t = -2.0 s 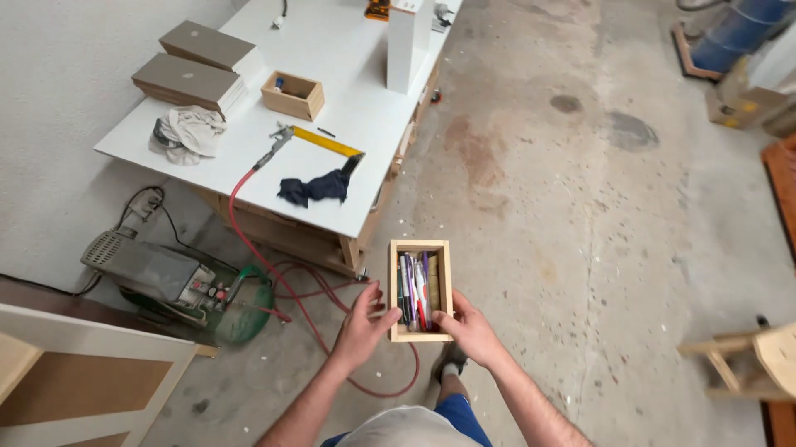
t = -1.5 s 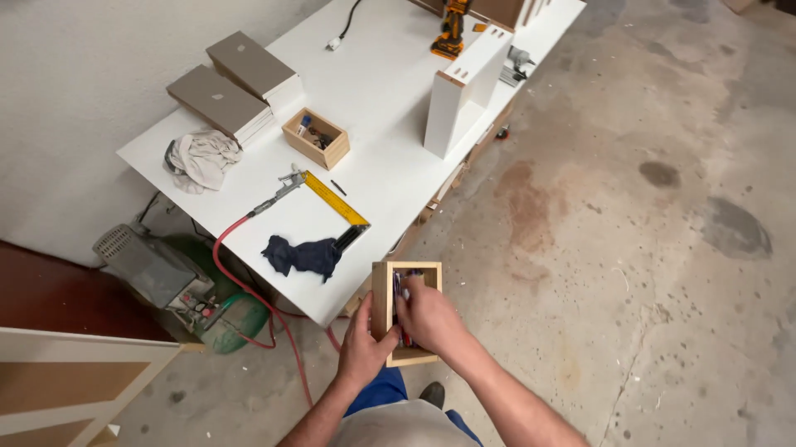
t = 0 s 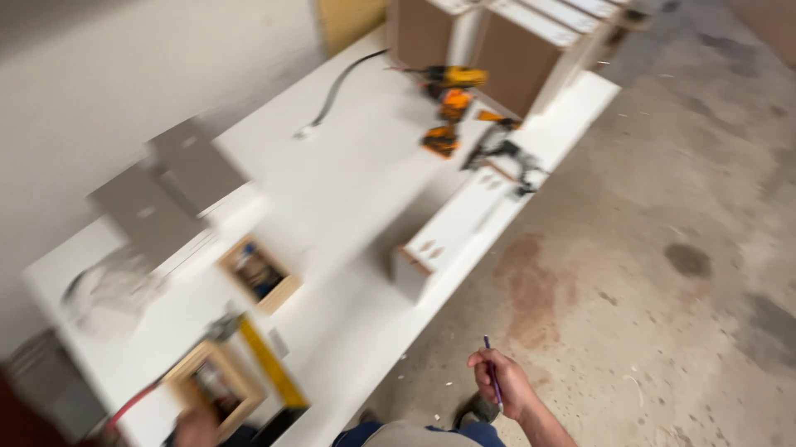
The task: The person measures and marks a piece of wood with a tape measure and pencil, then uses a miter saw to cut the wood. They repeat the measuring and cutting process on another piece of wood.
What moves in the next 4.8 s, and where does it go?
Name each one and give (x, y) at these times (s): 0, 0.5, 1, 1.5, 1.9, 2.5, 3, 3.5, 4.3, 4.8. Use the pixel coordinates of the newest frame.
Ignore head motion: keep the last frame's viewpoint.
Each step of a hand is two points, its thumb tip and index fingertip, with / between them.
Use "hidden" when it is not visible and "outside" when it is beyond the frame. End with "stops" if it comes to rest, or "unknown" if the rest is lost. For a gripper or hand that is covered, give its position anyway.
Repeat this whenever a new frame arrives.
purple mechanical pencil: (493, 371) (659, 306) (740, 193) (766, 136) outside outside outside outside outside outside
right hand: (484, 350)/(472, 364) (642, 292)/(649, 301) (715, 180)/(707, 182) (746, 124)/(734, 128) outside/(795, 15) outside outside outside outside outside

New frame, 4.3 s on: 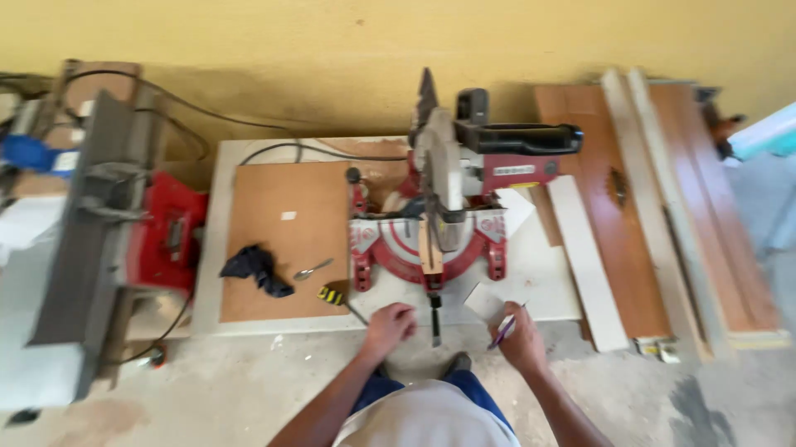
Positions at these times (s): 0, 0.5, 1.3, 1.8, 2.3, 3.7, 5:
purple mechanical pencil: (505, 329) (533, 285) (578, 226) (562, 228) (675, 303) (467, 327) (348, 345)
small square wood block: (485, 303) (522, 299) stops
long white wood strip: (587, 262) (587, 262) (583, 257) (610, 270) stops
thin brown board with white back: (549, 215) (549, 215) (549, 215) (551, 185) (595, 250) (347, 298) (331, 293)
left hand: (413, 313)/(416, 315) (406, 307)/(399, 322) (463, 327)/(462, 334) (483, 317)/(482, 325) (488, 286)/(483, 289) (280, 329)/(280, 318) (272, 269)/(245, 268)
right hand: (494, 330)/(506, 308) (527, 280)/(538, 274) (565, 229)/(589, 221) (547, 234)/(574, 224) (642, 291)/(663, 296) (444, 300)/(456, 311) (353, 312)/(350, 332)

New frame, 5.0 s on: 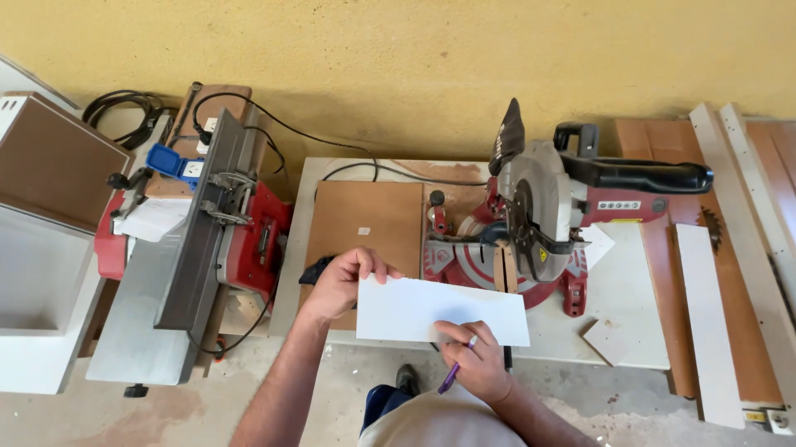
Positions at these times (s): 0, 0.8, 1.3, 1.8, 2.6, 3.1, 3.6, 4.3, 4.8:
purple mechanical pencil: (455, 368) (470, 356) (508, 321) (508, 307) (467, 327) (506, 305) (512, 296) (476, 290) (467, 278)
thin brown board with white back: (442, 313) (448, 331) (482, 280) stops
yellow and black tape measure: (410, 313) (410, 313) (410, 313) (410, 313) (449, 312) (490, 291) (505, 280) stops
left hand: (382, 283)/(363, 279) (389, 318)/(395, 314) (437, 274)/(426, 274) (404, 287)/(399, 286) (447, 320)/(444, 300) (429, 286)/(423, 281) (435, 276)/(424, 274) stops
right hand: (459, 334)/(458, 354) (464, 330)/(470, 345) (499, 314)/(508, 309) (496, 300)/(509, 296) (456, 325)/(453, 303) (490, 303)/(490, 281) (508, 293)/(507, 273) (455, 289)/(452, 279) (447, 284)/(447, 279)

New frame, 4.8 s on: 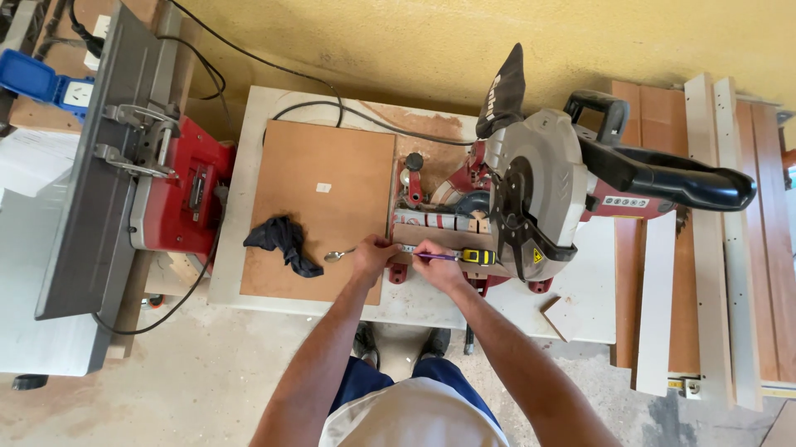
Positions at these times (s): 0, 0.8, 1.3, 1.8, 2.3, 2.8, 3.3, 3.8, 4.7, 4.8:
purple mechanical pencil: (435, 256) (433, 254) (467, 276) (393, 302) (368, 287) (366, 274) stops
thin brown board with white back: (453, 246) (453, 246) (453, 246) (453, 246) (453, 246) (453, 246) (486, 240) (483, 238) (465, 240) (465, 239)
yellow and black tape measure: (476, 257) (477, 256) (469, 253) (379, 290) (351, 288) (348, 285) stops
red and silver miter saw: (540, 192) (540, 192) (540, 192) (540, 192) (540, 192) (540, 192) (539, 196) (531, 205) (517, 243) (517, 243)
left hand: (400, 247)/(388, 245) (399, 247)/(388, 245) (401, 246)/(389, 243) (370, 276)/(371, 279) (342, 277)/(338, 269) (391, 267)/(390, 247) (455, 254)/(451, 247) (453, 260)/(455, 241) (462, 254)/(461, 237) (461, 256)/(461, 236)
right hand: (412, 258)/(412, 252) (410, 258)/(411, 252) (459, 261)/(458, 245) (380, 304)/(380, 284) (370, 286)/(360, 270) (483, 317)/(476, 309) (639, 209)/(652, 164) (594, 238)/(607, 212) (547, 312)/(555, 292) (546, 313)/(554, 292)

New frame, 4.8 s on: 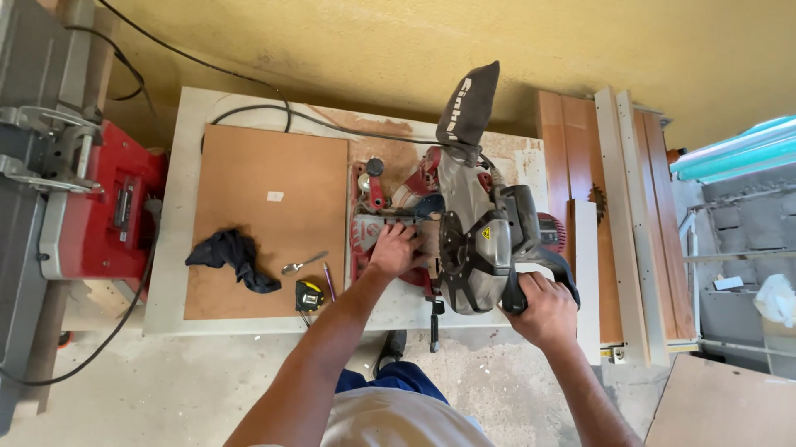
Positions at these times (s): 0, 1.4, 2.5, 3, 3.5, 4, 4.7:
thin brown board with white back: (425, 241) (425, 241) (425, 238) (426, 239) (428, 242) (442, 244) (460, 302)
red and silver miter saw: (476, 242) (475, 240) (473, 240) (475, 240) (476, 240) (496, 210) (506, 225)
left hand: (424, 258)/(422, 239) (426, 259)/(418, 238) (424, 257)/(422, 234) (419, 257)/(421, 233) (419, 256)/(419, 233) (422, 254)/(420, 228) (284, 390)/(290, 395)
right hand: (511, 305)/(518, 285) (508, 303)/(515, 284) (509, 304)/(511, 283) (513, 299)/(517, 282) (517, 292)/(519, 270) (563, 212)/(569, 191) (376, 353)/(377, 353)

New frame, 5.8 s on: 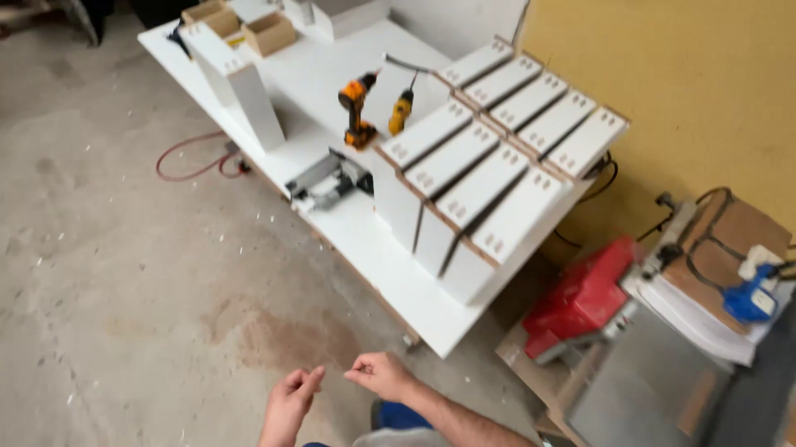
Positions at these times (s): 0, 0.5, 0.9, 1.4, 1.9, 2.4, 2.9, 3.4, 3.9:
white plug on black cord: hidden (382, 58) (382, 58) (378, 56) (518, 2) outside outside outside outside
left hand: (323, 373)/(310, 394) (290, 174)/(290, 182) (323, 139)/(329, 136) (330, 124)/(329, 118) (332, 135)/(330, 127) stops
right hand: (347, 375)/(356, 380) (333, 93)/(327, 101) (365, 26)/(367, 29) (370, 61)/(385, 65) (514, 13)/(514, 13) outside outside outside outside

